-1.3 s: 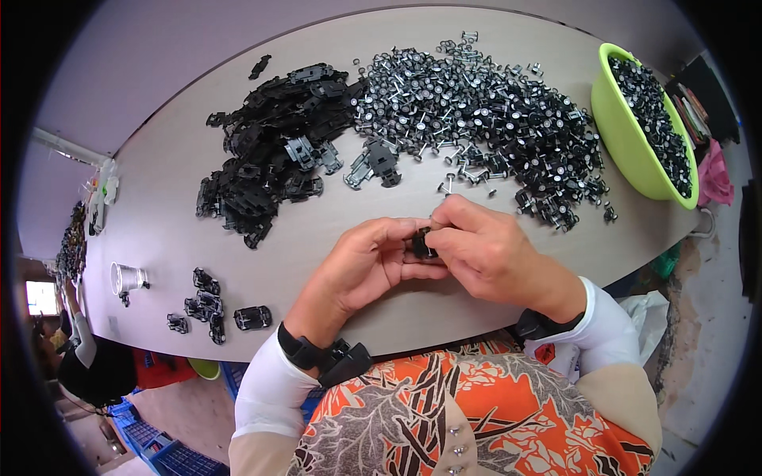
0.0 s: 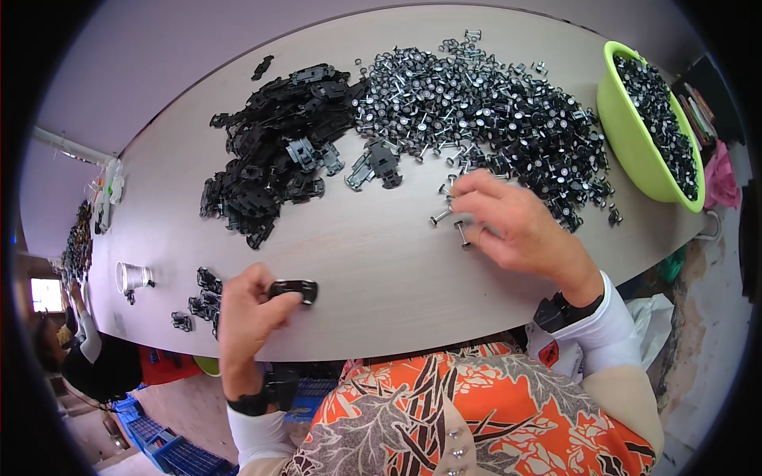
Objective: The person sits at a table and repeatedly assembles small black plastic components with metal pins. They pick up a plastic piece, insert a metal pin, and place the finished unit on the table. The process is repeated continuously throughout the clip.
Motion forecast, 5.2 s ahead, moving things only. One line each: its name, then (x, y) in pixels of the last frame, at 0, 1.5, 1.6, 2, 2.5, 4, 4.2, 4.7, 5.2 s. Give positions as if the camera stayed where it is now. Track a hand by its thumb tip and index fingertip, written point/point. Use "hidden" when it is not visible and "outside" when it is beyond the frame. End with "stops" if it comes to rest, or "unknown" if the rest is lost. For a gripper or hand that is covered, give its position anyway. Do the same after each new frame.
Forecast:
black toy car chassis: (293, 292) (263, 277) stops
black toy car chassis: (363, 167) (429, 236) (430, 236) (436, 234) (438, 258) (430, 241) (426, 241) (412, 229) (422, 237)
left hand: (297, 295)/(279, 291) (432, 234)/(439, 231) (432, 232)/(439, 231) (434, 219)/(439, 228) (438, 234)/(438, 245) (429, 227)/(435, 224) (424, 224)/(430, 222) (406, 208)/(413, 210) (415, 216)/(419, 220)
right hand: (476, 227)/(460, 210) (461, 239)/(446, 213) (461, 239)/(448, 212) (457, 251)/(453, 220) (449, 271)/(443, 245) (496, 193)/(479, 185) (490, 205)/(483, 198) (465, 234)/(463, 226) (483, 242)/(485, 230)

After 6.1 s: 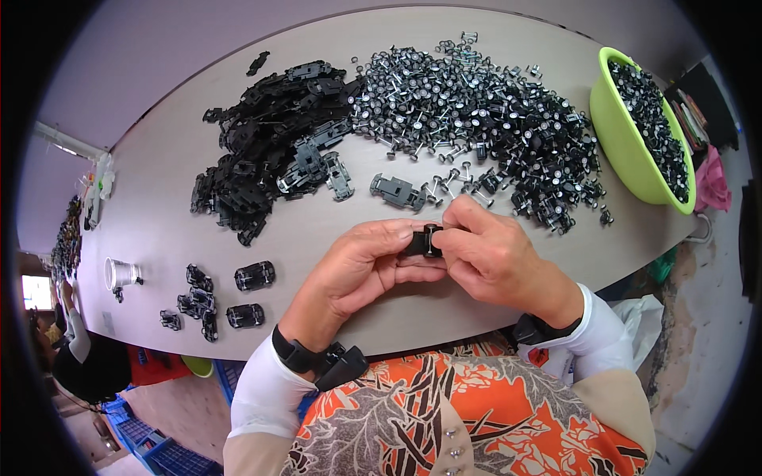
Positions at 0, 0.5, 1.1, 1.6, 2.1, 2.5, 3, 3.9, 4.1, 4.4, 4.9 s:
black toy car chassis: (420, 242) (416, 246) (337, 284) (305, 286) (267, 286) stops
black toy car chassis: (398, 192) (398, 192) (398, 192) (398, 192) (416, 223) (430, 236) (442, 254) (424, 241) (415, 238) (416, 236) (422, 246)
small black motor with axle: hidden hidden hidden hidden hidden hidden hidden (480, 213) (468, 247) (467, 246) (433, 244)
left hand: (405, 219)/(434, 230) (409, 229)/(413, 247) (337, 285)/(318, 281) (353, 239)/(349, 200) (427, 212)/(422, 208) (431, 216)/(431, 223) (440, 226)/(444, 236) (423, 215)/(429, 222) (412, 209)/(419, 218) (405, 213)/(419, 217) (412, 227)/(432, 233)
right hand: (450, 252)/(444, 247) (440, 256)/(437, 255) (470, 250)/(459, 237) (463, 239)/(462, 228) (467, 238)/(458, 207) (460, 250)/(450, 212) (457, 268)/(451, 246) (495, 220)/(469, 199) (492, 248)/(474, 240) (486, 252)/(473, 244) (452, 257)/(443, 249)

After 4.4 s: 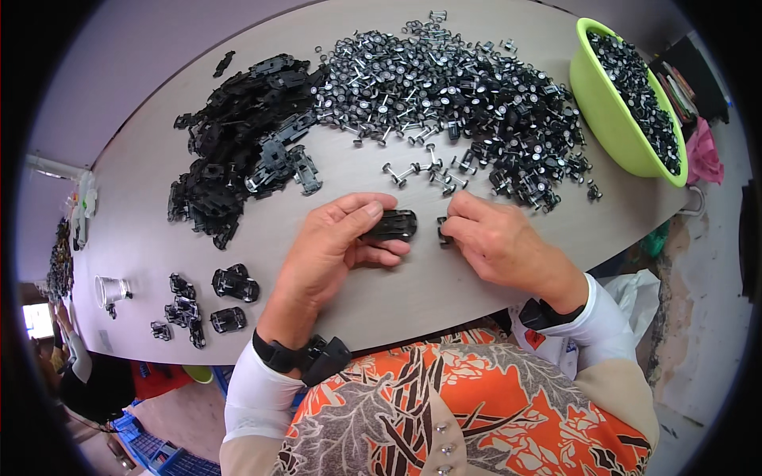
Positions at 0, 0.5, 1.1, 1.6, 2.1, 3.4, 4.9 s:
black toy car chassis: (389, 225) (394, 235) (395, 238) (390, 245) (255, 304) hidden hidden
black toy car chassis: (305, 170) (305, 170) (305, 170) (305, 170) (305, 170) (347, 202) (393, 234)
small black motor with axle: (444, 231) (405, 233) (401, 236) hidden hidden hidden hidden
left hand: (374, 202)/(391, 204) (382, 217)/(405, 221) (382, 220)/(391, 241) (391, 248)/(383, 255) (255, 297)/(243, 302) (364, 217)/(348, 202) (390, 212)/(400, 216)
right hand: (465, 236)/(450, 229) (427, 244)/(416, 237) (424, 243)/(415, 237) (403, 265)/(390, 253) (469, 181)/(452, 171) (448, 232)/(443, 222) (514, 232)/(514, 223)

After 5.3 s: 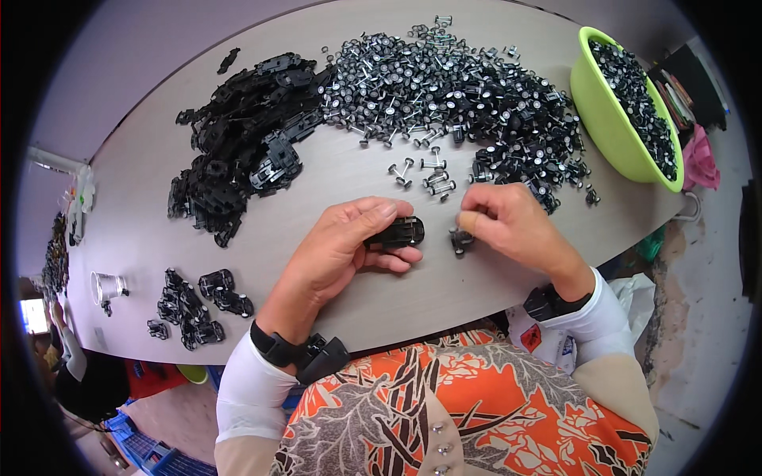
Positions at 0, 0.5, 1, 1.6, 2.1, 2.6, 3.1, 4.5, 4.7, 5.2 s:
black toy car chassis: (395, 233) (401, 228) (396, 221) (397, 227) (384, 217) (394, 231) (381, 244) hidden hidden hidden
bunch of black wheeled chassis: (180, 308) (180, 308) (180, 308) (180, 308) (180, 308) (180, 308) (180, 308) (153, 338) (157, 370) hidden
small black motor with axle: (461, 240) (452, 220) (408, 219) (407, 226) hidden hidden hidden hidden hidden hidden
left hand: (390, 201)/(409, 213) (385, 196)/(413, 208) (381, 201)/(394, 215) (389, 206)/(389, 222) (382, 209)/(362, 215) (386, 212)/(367, 227) (363, 249)/(353, 227) (207, 321)/(190, 323) (217, 372)/(201, 374) (167, 275)/(155, 265)
right hand: (468, 220)/(472, 220) (471, 225)/(459, 217) (424, 227)/(414, 220) (414, 230)/(395, 213) (423, 254)/(409, 201) (425, 248)/(404, 206) (481, 225)/(475, 205) (466, 256)/(461, 242) (469, 255)/(464, 241) (471, 242)/(469, 234)

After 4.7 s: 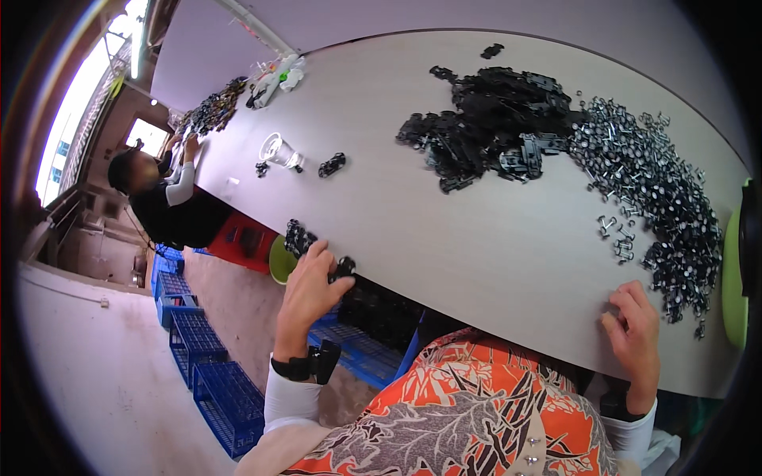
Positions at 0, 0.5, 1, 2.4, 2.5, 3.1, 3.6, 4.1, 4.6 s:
black toy car chassis: hidden hidden hidden (534, 181) (536, 180) (577, 243) (575, 249) (585, 267) (601, 267)
metal axle with wheels: hidden hidden hidden hidden hidden (609, 274) (609, 281) (608, 289) (615, 283)
left hand: (347, 280)/(329, 272) (354, 181)/(345, 166) (315, 263)/(303, 258) (522, 190)/(549, 169) (524, 190)/(552, 168) (579, 263)/(580, 244) (580, 240)/(577, 226) (586, 266)/(591, 258) (606, 266)/(602, 271)
right hand: (609, 318)/(614, 304) (614, 310)/(618, 302) (609, 314)/(613, 306) (629, 279)/(631, 256) (624, 281)/(628, 256) (624, 281)/(627, 254) (595, 279)/(608, 270) (602, 298)/(613, 269) (604, 294)/(622, 265)

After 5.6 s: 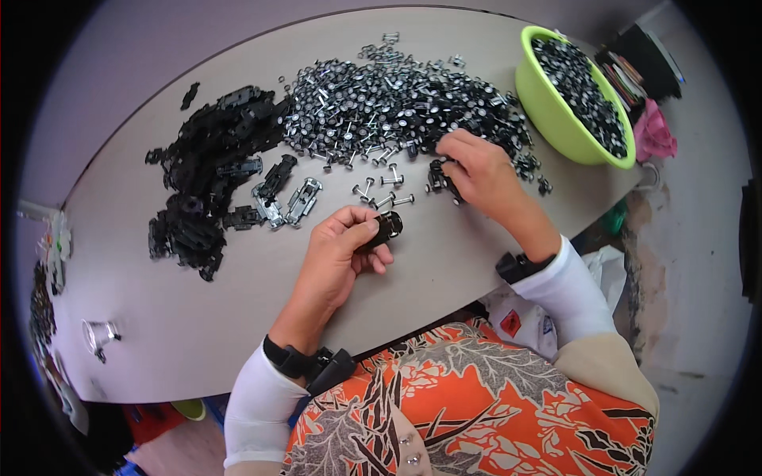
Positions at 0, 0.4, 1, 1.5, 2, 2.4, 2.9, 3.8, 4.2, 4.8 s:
black toy car chassis: (381, 230) (373, 231) (370, 230) (385, 233) (383, 235) (370, 263) (355, 295) (349, 295) (349, 295) hidden
black toy car chassis: (277, 176) (277, 176) (277, 176) (277, 176) (277, 176) (277, 176) (277, 176) (343, 230) (345, 255) (251, 336)
small black motor with axle: hidden (435, 181) (432, 218) (413, 227) (388, 234) hidden hidden hidden hidden hidden
left hand: (372, 220)/(379, 220) (366, 221)/(373, 220) (363, 217)/(370, 217) (357, 206)/(387, 220) (373, 224)/(376, 240) (392, 244)/(369, 253) (333, 282)/(300, 279) (343, 239)/(343, 218) (348, 253)/(344, 249) (258, 343)/(250, 337)
right hand: (447, 163)/(440, 153) (442, 171)/(433, 167) (448, 227)/(446, 228) (426, 230)/(424, 227) (404, 240)/(405, 239) (397, 261)/(384, 250) (414, 209)/(409, 203) (412, 229)/(405, 223) (413, 235)/(406, 230) (401, 239)/(394, 222)

